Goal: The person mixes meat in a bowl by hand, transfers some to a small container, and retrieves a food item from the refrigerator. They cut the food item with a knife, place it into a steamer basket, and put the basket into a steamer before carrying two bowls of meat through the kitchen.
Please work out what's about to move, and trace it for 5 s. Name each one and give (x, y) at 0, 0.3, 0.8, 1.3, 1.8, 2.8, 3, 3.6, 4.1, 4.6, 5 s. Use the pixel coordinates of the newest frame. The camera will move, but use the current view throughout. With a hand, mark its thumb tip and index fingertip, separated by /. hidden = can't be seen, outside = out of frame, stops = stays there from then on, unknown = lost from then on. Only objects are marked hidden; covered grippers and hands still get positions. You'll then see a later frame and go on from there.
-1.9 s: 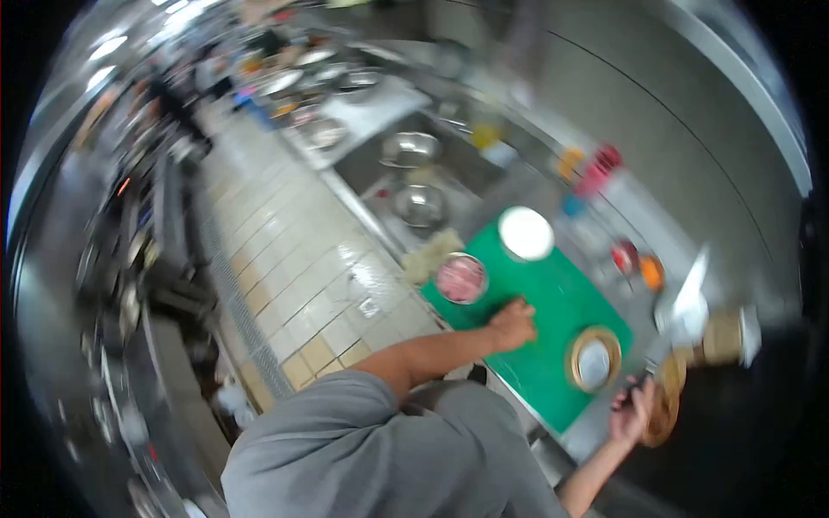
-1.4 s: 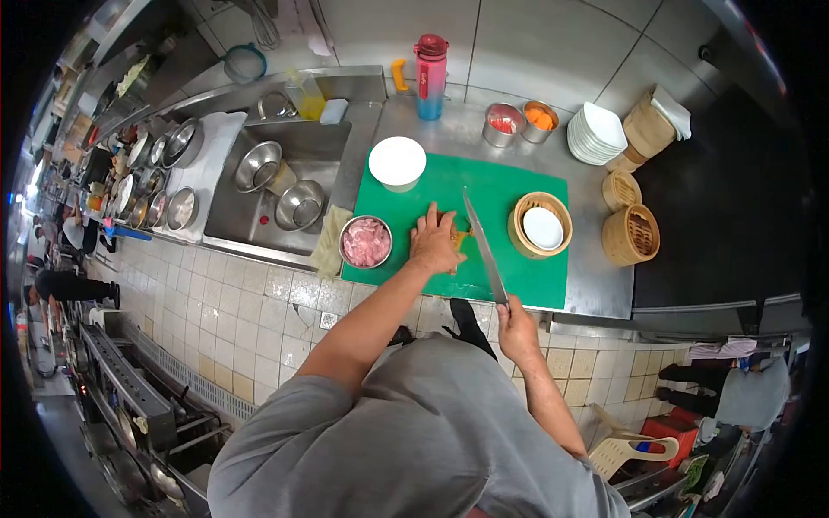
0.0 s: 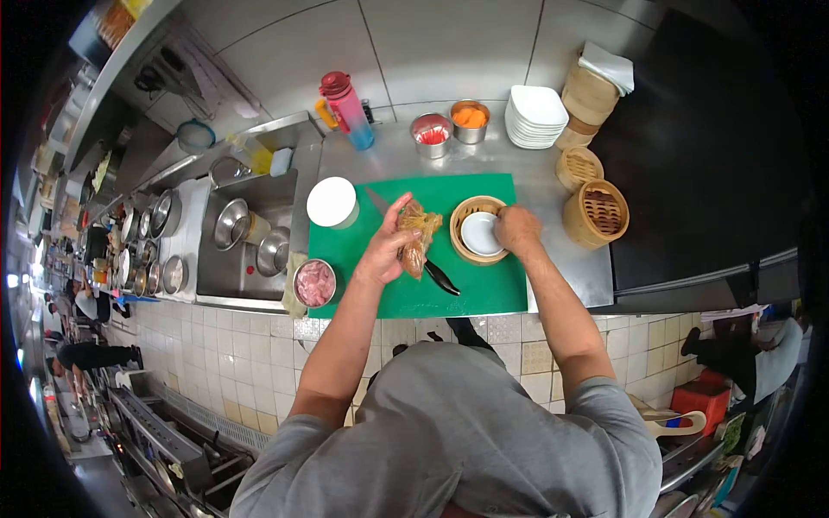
clear plastic food bag: (414, 238) (427, 245) (477, 229) (476, 227) (465, 228) (524, 358) (496, 365) hidden hidden hidden hidden
cut-off knot of plastic bag: hidden hidden (435, 221) (435, 221) (435, 221) (435, 221) (435, 221) (435, 221) (431, 223) (428, 370) hidden
brown braised chicken feet: (413, 243) (423, 250) (478, 229) stops
left hand: (417, 233)/(408, 196) (433, 240)/(422, 206) (450, 238)/(451, 221) (459, 230)/(459, 228) (455, 224)/(457, 221) (290, 454)/(290, 452) (307, 484)/(304, 482) (310, 477)/(308, 471) (336, 430)/(332, 422) (363, 488)/(364, 487) (329, 457)/(328, 453)
right hand: (502, 220)/(504, 219) (496, 214)/(501, 210) (511, 225)/(503, 212) (502, 217)/(496, 211) (476, 221)/(469, 213) (538, 362)/(538, 360) (508, 365)/(508, 364) (385, 358)/(384, 353) (433, 226)/(431, 224) (422, 364)/(423, 367) (421, 357)/(416, 350)

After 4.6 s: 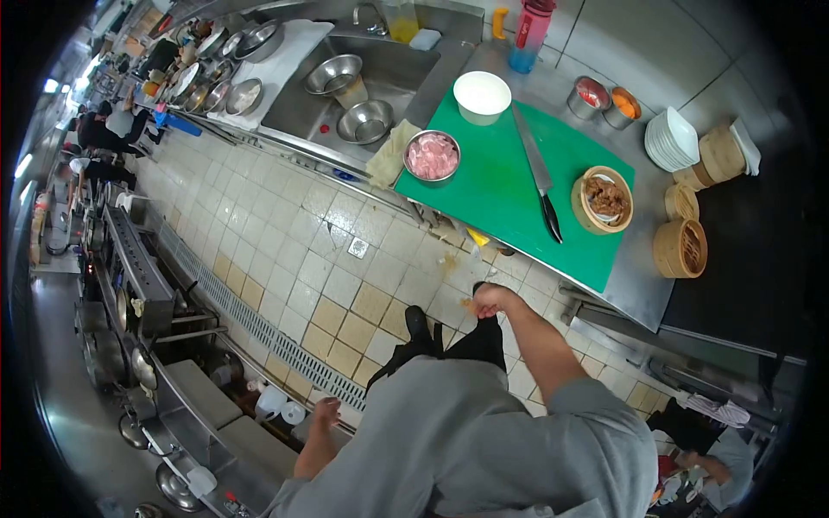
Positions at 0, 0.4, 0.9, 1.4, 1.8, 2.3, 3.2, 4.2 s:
bamboo steamer basket with white dish: (602, 199) (602, 199) (602, 199) (601, 200) (582, 184) (428, 245) (266, 154) (165, 186)
brown braised chicken feet: (604, 197) (604, 197) (604, 197) (603, 197) (581, 178) (419, 249) (257, 153) (159, 186)
left hand: (338, 401)/(338, 400) (323, 353)/(322, 348) (471, 280)/(471, 271) (603, 222)/(588, 197) (583, 205)/(551, 177) (437, 277)/(403, 266) (244, 174)/(238, 169) (153, 196)/(154, 195)
right hand: (473, 297)/(472, 300) (482, 288)/(478, 279) (642, 205)/(635, 202) (633, 206)/(627, 198) (625, 141)/(622, 144) (583, 92)/(587, 90) (326, 59)/(327, 61) (154, 116)/(157, 113)

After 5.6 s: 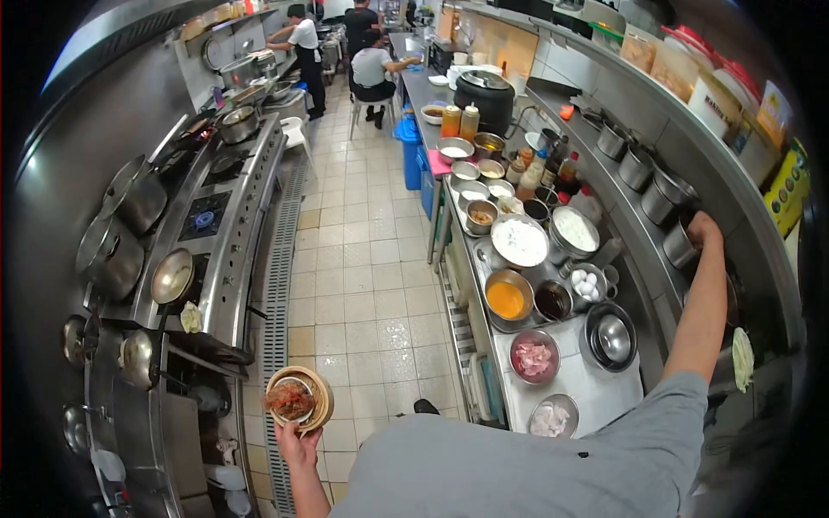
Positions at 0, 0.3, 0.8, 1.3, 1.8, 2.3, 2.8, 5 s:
bamboo steamer basket with white dish: (299, 398) (315, 386) (319, 362) (326, 351) (284, 398) (220, 452) outside hidden
brown braised chicken feet: (289, 400) (305, 386) (311, 363) (319, 349) (278, 402) (217, 454) outside hidden
left hand: (297, 424)/(282, 404) (310, 412)/(295, 389) (314, 386)/(303, 368) (321, 375)/(303, 360) (289, 421)/(268, 409) (228, 475)/(214, 467) outside unknown
right hand: (691, 235)/(693, 235) (686, 244)/(692, 240) (683, 220)/(684, 218) (422, 286)/(417, 281) (272, 385)/(268, 390) (204, 429)/(206, 429) (199, 509)/(202, 506) unknown

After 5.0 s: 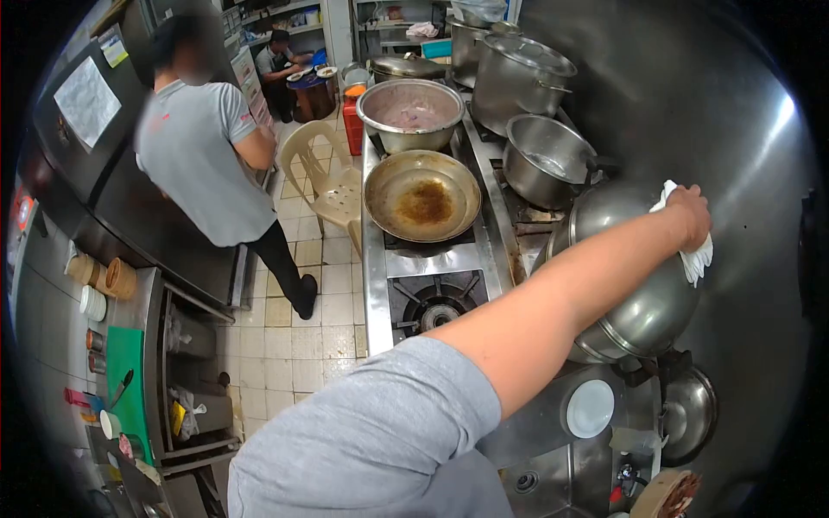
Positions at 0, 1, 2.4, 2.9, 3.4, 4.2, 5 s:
bamboo steamer basket with white dish: (667, 497) (662, 291) hidden hidden hidden hidden hidden
domed steel steamer lid: (635, 265) (659, 191) hidden hidden hidden hidden (633, 272)
white cloth: (689, 240) (642, 106) hidden hidden hidden hidden hidden
left hand: (692, 245)/(699, 231) (665, 114)/(663, 105) unknown
right hand: (677, 515)/(670, 514) (692, 297)/(683, 306) unknown

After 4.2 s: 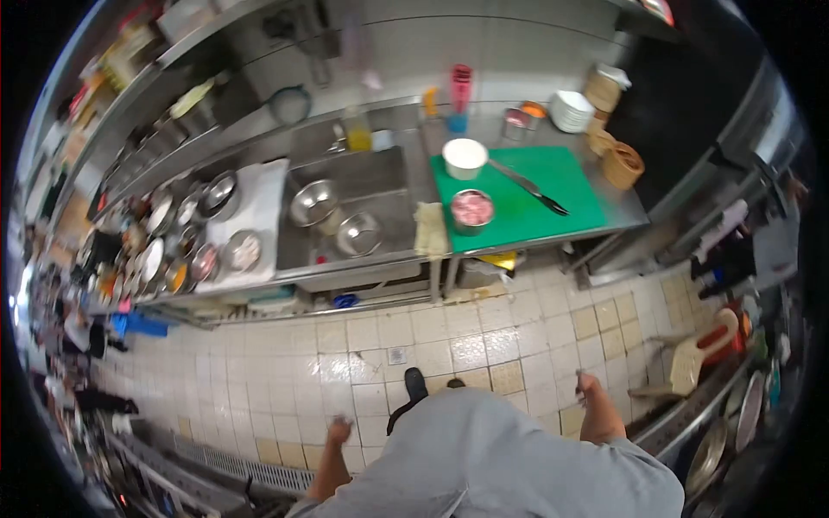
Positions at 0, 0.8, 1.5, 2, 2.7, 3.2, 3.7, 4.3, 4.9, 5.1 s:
small steel container of raw meat: (471, 210) (484, 208) (580, 197) (700, 231) hidden hidden (725, 233) hidden hidden hidden
refrigerator door: (674, 240) (674, 240) (666, 223) (710, 254) (711, 264) (710, 263) (705, 239) hidden hidden hidden
left hand: (357, 426)/(348, 417) (504, 227)/(503, 181) (592, 206)/(590, 183) (697, 240)/(699, 223) (688, 267)/(683, 259) (695, 264)/(695, 253) (612, 279)/(603, 260) (491, 467)/(471, 485) (487, 456)/(488, 457) (449, 463)/(450, 461)
right hand: (577, 380)/(576, 388) (681, 296)/(679, 300) (723, 168)/(742, 160) (773, 253)/(774, 248) (781, 264)/(781, 261) (781, 264)/(781, 261) (782, 263)/(781, 257) (699, 203)/(691, 204) (473, 130)/(464, 133) (345, 264)/(342, 268)

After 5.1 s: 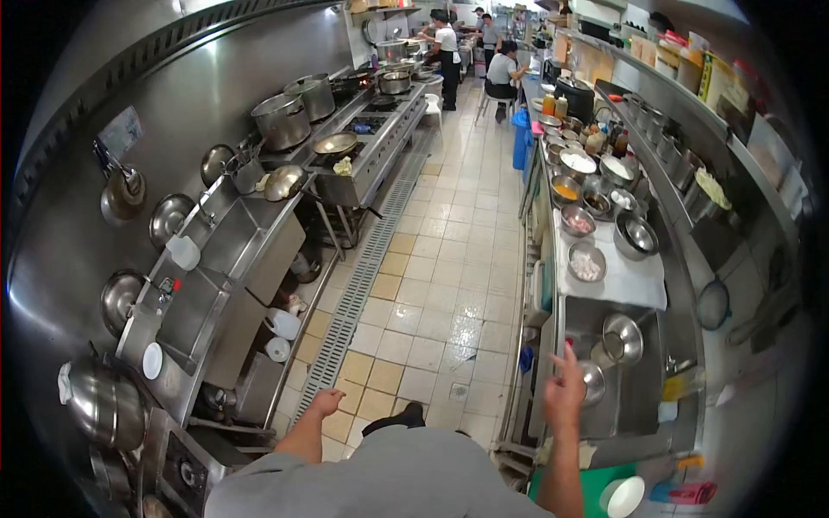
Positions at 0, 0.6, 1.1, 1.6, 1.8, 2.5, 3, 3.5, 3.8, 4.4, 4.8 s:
white paper slip: hidden hidden hidden hidden hidden (610, 76) (647, 116) hidden hidden hidden hidden
left hand: (342, 394)/(343, 396) (362, 325)/(357, 333) (429, 208)/(427, 209) (399, 200)/(396, 206) (402, 170)/(400, 175) (454, 129)/(451, 133) (453, 117)/(450, 121) (428, 139)/(425, 144) (404, 129)/(403, 135) (441, 127)/(440, 132) (443, 117)/(443, 122)
right hand: (557, 373)/(555, 370) (523, 265)/(527, 272) (531, 163)/(532, 163) (519, 84)/(524, 78) (563, 60)/(574, 61) (611, 71)/(618, 71) (649, 108)/(655, 112) (542, 57)/(545, 58) (455, 71)/(451, 72) (383, 61)/(382, 67) (386, 66)/(387, 67)

